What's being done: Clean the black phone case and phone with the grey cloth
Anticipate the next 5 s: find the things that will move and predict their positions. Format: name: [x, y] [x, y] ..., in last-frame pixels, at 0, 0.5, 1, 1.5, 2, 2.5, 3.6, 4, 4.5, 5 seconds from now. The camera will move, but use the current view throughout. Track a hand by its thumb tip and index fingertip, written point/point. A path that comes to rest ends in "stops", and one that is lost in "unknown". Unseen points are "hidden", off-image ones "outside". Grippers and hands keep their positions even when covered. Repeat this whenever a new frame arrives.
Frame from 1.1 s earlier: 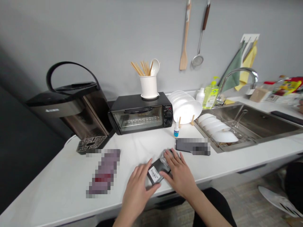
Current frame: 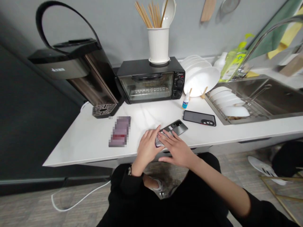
grey cloth: [160, 137] [178, 121] [171, 125] [159, 138] [173, 123] [164, 133] [172, 125] [172, 127] [162, 126] [170, 127]
left hand: [165, 143]/[162, 124] [167, 144]/[162, 125] [166, 144]/[160, 123] [165, 143]/[161, 124] [164, 142]/[159, 123] [164, 142]/[159, 123] [163, 143]/[159, 123] [164, 141]/[160, 130] [159, 139]/[159, 132] [159, 138]/[159, 134]
right hand: [162, 154]/[160, 132] [168, 141]/[171, 124] [166, 142]/[167, 125] [160, 156]/[157, 136] [163, 137]/[164, 126] [166, 144]/[162, 132] [167, 138]/[167, 126] [168, 141]/[168, 127] [159, 144]/[159, 124] [163, 138]/[166, 120]

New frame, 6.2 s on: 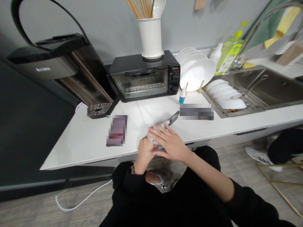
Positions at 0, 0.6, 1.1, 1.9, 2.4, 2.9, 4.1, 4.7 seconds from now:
dark smartphone with white label: hidden [164, 127] [163, 127] [162, 128] [167, 123] [166, 123] [161, 129] [167, 122]
grey cloth: [153, 136] [173, 117] [166, 121] [165, 122] [156, 132] [152, 139] [162, 124] hidden
right hand: [153, 151]/[151, 129] [162, 127]/[165, 118] [157, 132]/[160, 120] [155, 132]/[158, 121] [154, 140]/[153, 125] [150, 152]/[148, 130] [154, 125]/[159, 123] [151, 132]/[152, 129]

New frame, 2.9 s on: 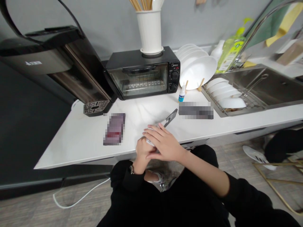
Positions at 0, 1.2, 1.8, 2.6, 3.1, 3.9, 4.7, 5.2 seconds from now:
dark smartphone with white label: [165, 122] [160, 128] [167, 121] [166, 121] [167, 121] [163, 123] [166, 123] [167, 118]
grey cloth: [150, 138] [161, 123] hidden hidden [153, 129] [160, 124] [171, 120] [175, 110]
left hand: [154, 140]/[153, 136] [156, 136]/[154, 132] [154, 137]/[152, 133] [154, 138]/[152, 137] [155, 137]/[153, 135] [156, 136]/[153, 133] [165, 125]/[166, 123] [167, 125]/[167, 125]
right hand: [148, 151]/[146, 129] [153, 124]/[158, 122] [150, 132]/[150, 128] [150, 130]/[149, 129] [151, 130]/[151, 126] [154, 133]/[154, 121] [169, 126]/[165, 114] [172, 113]/[168, 107]

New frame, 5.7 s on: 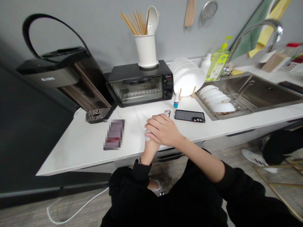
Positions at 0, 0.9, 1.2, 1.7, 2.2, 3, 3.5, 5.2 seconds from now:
dark smartphone with white label: hidden hidden [160, 123] [160, 119] [161, 115] [159, 128] [158, 131] hidden
grey cloth: [148, 134] [151, 120] [152, 116] [150, 122] [146, 125] [155, 121] [148, 123] [148, 125]
right hand: [148, 128]/[150, 125] [151, 121]/[152, 125] [152, 112]/[153, 119] [148, 124]/[147, 122] [147, 124]/[145, 120] [153, 118]/[154, 116] [148, 119]/[154, 120] [149, 117]/[152, 119]

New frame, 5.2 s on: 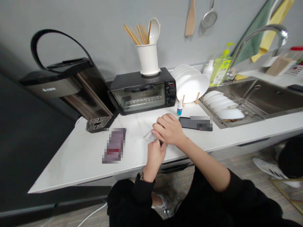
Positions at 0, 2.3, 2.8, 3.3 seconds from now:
grey cloth: [151, 136] [171, 132] [159, 142] [157, 146]
right hand: [151, 128]/[156, 128] [163, 141]/[163, 129] [154, 157]/[154, 138] [154, 160]/[153, 138]

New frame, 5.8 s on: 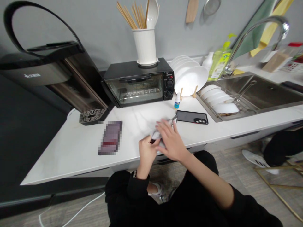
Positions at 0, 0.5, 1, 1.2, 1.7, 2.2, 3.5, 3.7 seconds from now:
grey cloth: [160, 131] [150, 142] [155, 135] [162, 129] [153, 138] [154, 137] [155, 136] [173, 120]
right hand: [155, 145]/[156, 126] [153, 158]/[152, 132] [156, 151]/[156, 128] [155, 145]/[158, 125] [150, 158]/[150, 133] [151, 156]/[150, 134] [149, 162]/[148, 137] [162, 136]/[165, 120]

